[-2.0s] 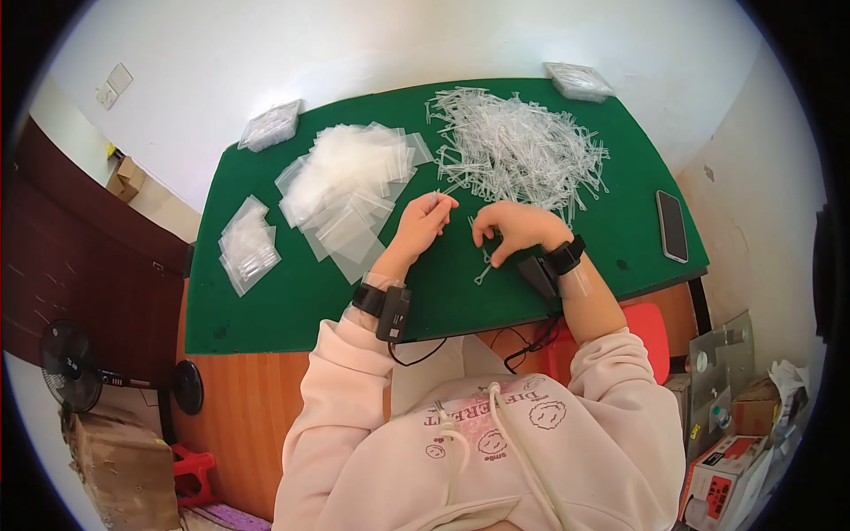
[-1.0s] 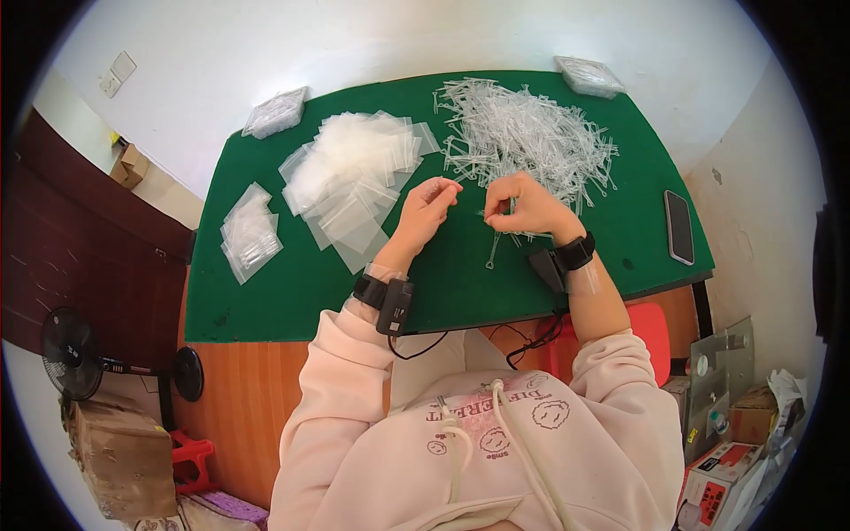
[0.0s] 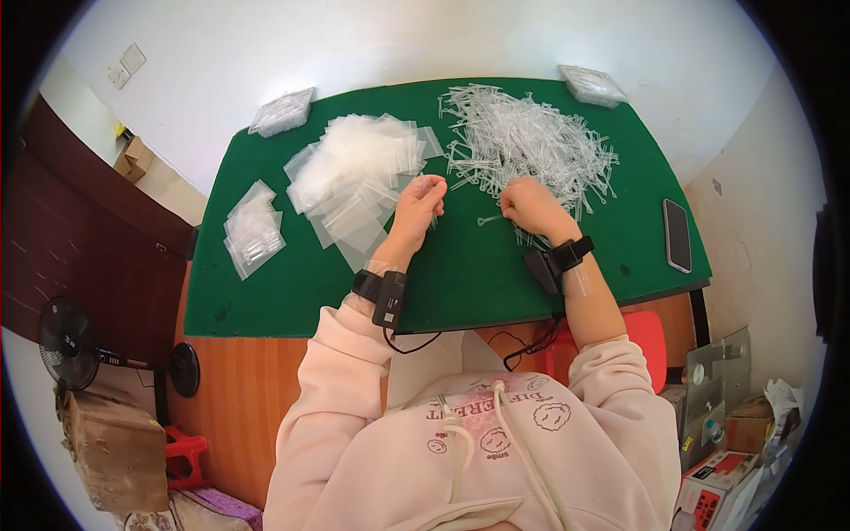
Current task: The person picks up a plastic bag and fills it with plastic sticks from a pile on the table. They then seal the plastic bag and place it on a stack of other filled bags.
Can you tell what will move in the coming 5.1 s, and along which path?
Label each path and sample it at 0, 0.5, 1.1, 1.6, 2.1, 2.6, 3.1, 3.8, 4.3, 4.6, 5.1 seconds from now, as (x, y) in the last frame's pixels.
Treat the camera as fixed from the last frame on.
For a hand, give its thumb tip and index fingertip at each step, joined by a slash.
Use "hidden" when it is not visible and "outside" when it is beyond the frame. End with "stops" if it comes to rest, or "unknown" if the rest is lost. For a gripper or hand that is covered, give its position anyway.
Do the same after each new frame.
clear zip bag: hidden hidden hidden hidden hidden (389, 200) (380, 206) (430, 217) (432, 220) (438, 223) (445, 229)
bunch of clear plastic sticks: (429, 199) (436, 199) (434, 195) (434, 202) (436, 204) (341, 180) (342, 190) (405, 190) (413, 197) stops
clear plastic stick with loop: (495, 219) (471, 191) (455, 200) hidden hidden hidden hidden hidden hidden hidden hidden
left hand: (440, 182)/(444, 183) (456, 191)/(458, 187) (441, 179)/(448, 180) (444, 186)/(449, 184) (449, 185)/(453, 192) (337, 159)/(353, 162) (339, 168)/(352, 169) (426, 177)/(432, 182) (430, 179)/(432, 190) (433, 184)/(438, 191) (431, 183)/(442, 194)
right hand: (506, 212)/(508, 212) (479, 195)/(482, 193) (470, 205)/(474, 201) (471, 203)/(474, 203) (474, 203)/(478, 203) (408, 204)/(413, 193) (396, 194)/(406, 187) (447, 193)/(457, 195) (457, 230)/(450, 214) (456, 222)/(454, 212) (479, 189)/(476, 194)

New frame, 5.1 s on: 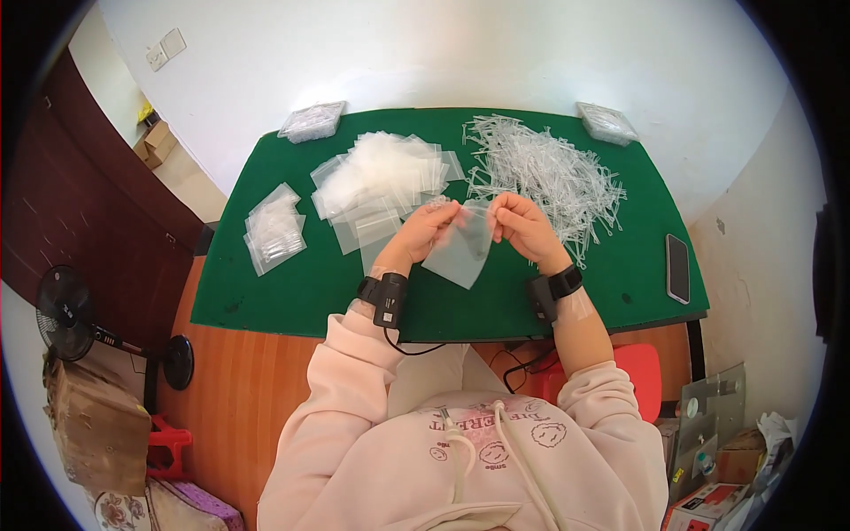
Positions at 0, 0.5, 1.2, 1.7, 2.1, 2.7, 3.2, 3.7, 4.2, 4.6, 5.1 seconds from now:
clear zip bag: (461, 247) (453, 291) (449, 271) (448, 269) (445, 268) (448, 262) (451, 252) (454, 233) (474, 228) (458, 218) (457, 224)
bunch of clear plastic sticks: (438, 216) (431, 211) (440, 224) (439, 222) (444, 227) (450, 238) (455, 241) (458, 226) (475, 230) (461, 230) (456, 236)
left hand: (451, 203)/(459, 214) (424, 183)/(442, 192) (437, 188)/(451, 212) (432, 184)/(448, 211) (440, 188)/(454, 215) (464, 207)/(457, 232) (445, 195)/(465, 218) (430, 188)/(459, 196) (478, 238)/(480, 225) (475, 225)/(475, 221) (465, 211)/(463, 209)
right hand: (496, 212)/(492, 216) (464, 257)/(464, 260) (468, 249)/(466, 250) (469, 250)/(467, 250) (470, 255)/(468, 254) (469, 250)/(469, 249) (477, 235)/(476, 233) (487, 217)/(484, 214) (501, 204)/(496, 197) (490, 206)/(491, 193) (476, 223)/(480, 223)

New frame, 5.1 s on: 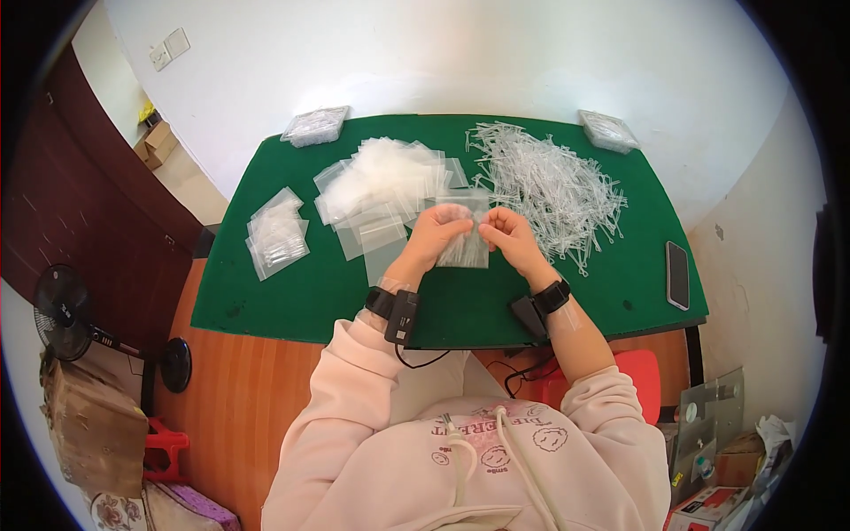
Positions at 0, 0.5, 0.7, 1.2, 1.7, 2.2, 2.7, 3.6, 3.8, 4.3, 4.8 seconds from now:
clear zip bag: (462, 231) (458, 252) (462, 269) (459, 252) (485, 249) (474, 267) (476, 270) (486, 268) (481, 258) (485, 253) (486, 264)
bunch of clear plastic sticks: (461, 243) (457, 259) (461, 273) (459, 258) (490, 257) (476, 272) (477, 274) (486, 270) (481, 264) (486, 260) (488, 266)
left hand: (470, 218)/(468, 216) (466, 216)/(468, 226) (474, 226)/(471, 239) (460, 209)/(460, 224) (466, 217)/(475, 216) (470, 234)/(470, 236) (472, 232)/(469, 237) (471, 240)/(466, 238) (463, 232)/(458, 232) (467, 227)/(471, 224) (477, 238)/(475, 240)
right hand: (480, 231)/(484, 230) (485, 226)/(487, 230) (478, 235)/(482, 242) (485, 226)/(488, 236) (496, 212)/(494, 223) (483, 224)/(483, 231) (480, 229)/(483, 234) (482, 239)/(485, 238) (489, 232)/(493, 232) (495, 217)/(490, 221) (484, 221)/(481, 225)

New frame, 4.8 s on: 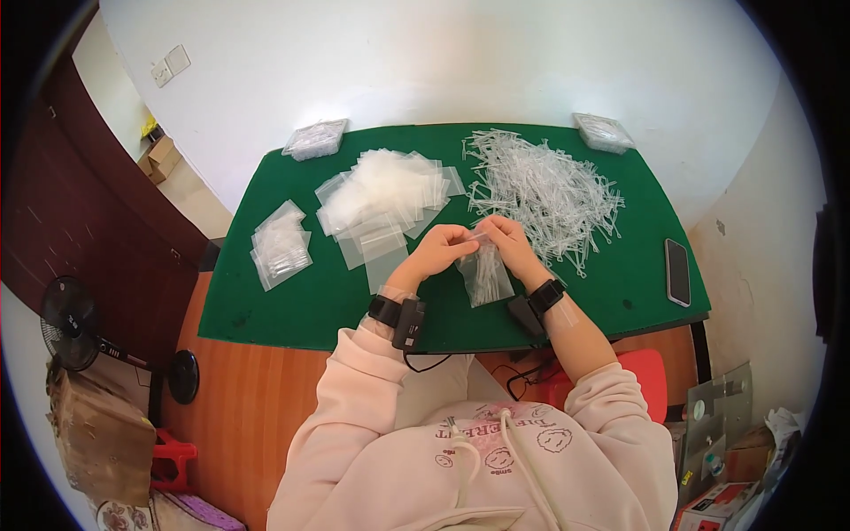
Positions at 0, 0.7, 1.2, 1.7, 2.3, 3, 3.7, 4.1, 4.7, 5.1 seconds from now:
clear zip bag: (485, 269) (482, 266) (487, 273) (472, 262) (461, 273) (478, 252) (466, 275) (480, 275) (476, 262) (485, 271)
bunch of clear plastic sticks: (487, 272) (485, 272) (487, 277) (472, 269) (461, 278) (479, 259) (465, 280) (480, 280) (477, 269) (488, 276)
left hand: (475, 245)/(473, 247) (468, 239)/(462, 244) (468, 249)/(464, 247) (453, 241)/(450, 239) (465, 247)/(460, 246) (437, 226)/(432, 226) (460, 248)/(455, 246) (463, 251)/(459, 249) (451, 237)/(451, 238) (466, 245)/(472, 235)
right hand: (482, 228)/(479, 232) (483, 228)/(486, 235) (484, 239)/(484, 237) (489, 237)/(491, 237) (479, 245)/(483, 245) (500, 228)/(503, 229) (483, 247)/(485, 243) (486, 243)/(489, 242) (492, 231)/(496, 233) (485, 231)/(483, 236)

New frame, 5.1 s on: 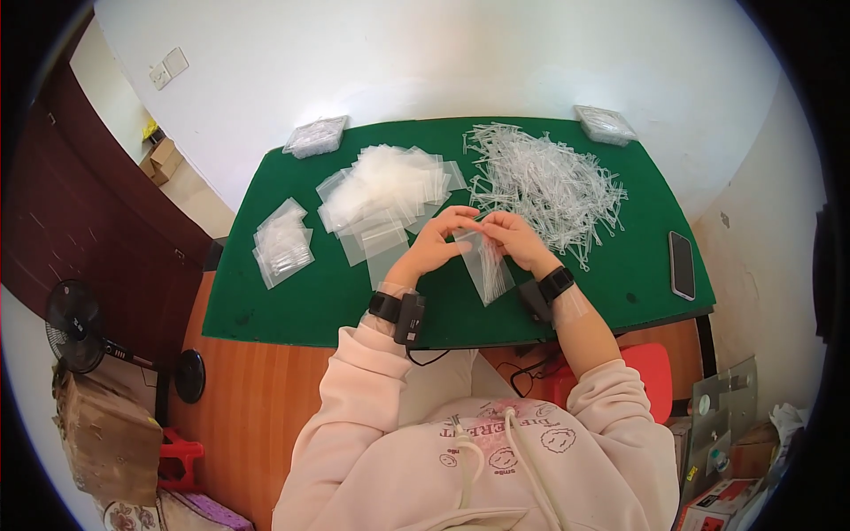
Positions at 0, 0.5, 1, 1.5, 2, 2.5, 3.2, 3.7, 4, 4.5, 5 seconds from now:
clear zip bag: (485, 264) (474, 237) (395, 255) (289, 249) (280, 264) stops
bunch of clear plastic sticks: (489, 269) (475, 242) (400, 258) (292, 252) hidden hidden hidden hidden hidden hidden hidden
left hand: (465, 239)/(471, 229) (452, 222)/(450, 222) (365, 247)/(366, 245) (276, 259)/(258, 249) (460, 215)/(458, 202) (474, 229)/(472, 220) (484, 245)/(493, 224) (484, 243)/(489, 225) stops
right hand: (484, 225)/(482, 229) (489, 222)/(484, 222) (494, 213)/(493, 216) (491, 221)/(493, 218) (495, 224)/(520, 197) (495, 235)/(504, 204) (523, 193)/(532, 174) (538, 189)/(542, 172) (522, 198)/(520, 186) (514, 223)/(500, 204) (558, 200)/(557, 192)

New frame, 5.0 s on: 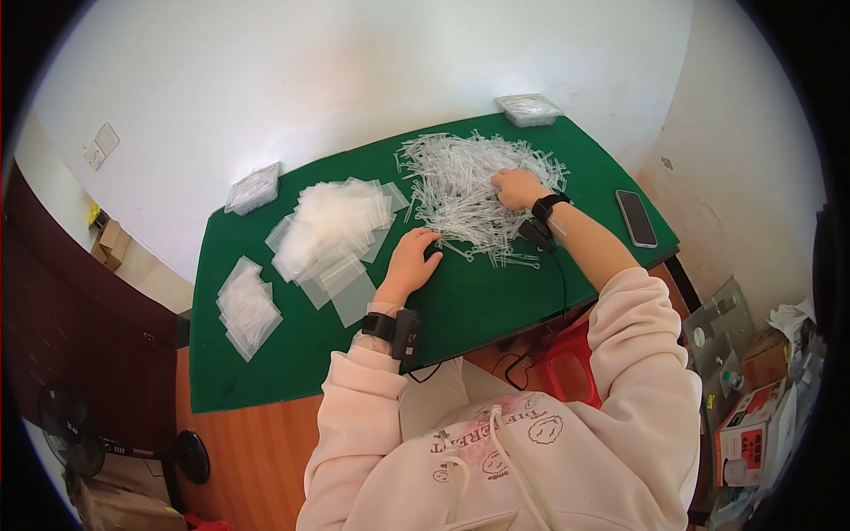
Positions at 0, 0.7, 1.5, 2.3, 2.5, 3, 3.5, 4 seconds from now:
small bunch of clear plastic sticks: hidden hidden (462, 232) (466, 199) (480, 191) (453, 211) (442, 233) (459, 208)
right hand: (504, 193)/(501, 186) (505, 216)/(493, 209) (475, 242)/(468, 234) (461, 197)/(464, 196) (476, 186)/(474, 186) (455, 208)/(446, 206) (444, 228)/(438, 232) (460, 202)/(450, 204)

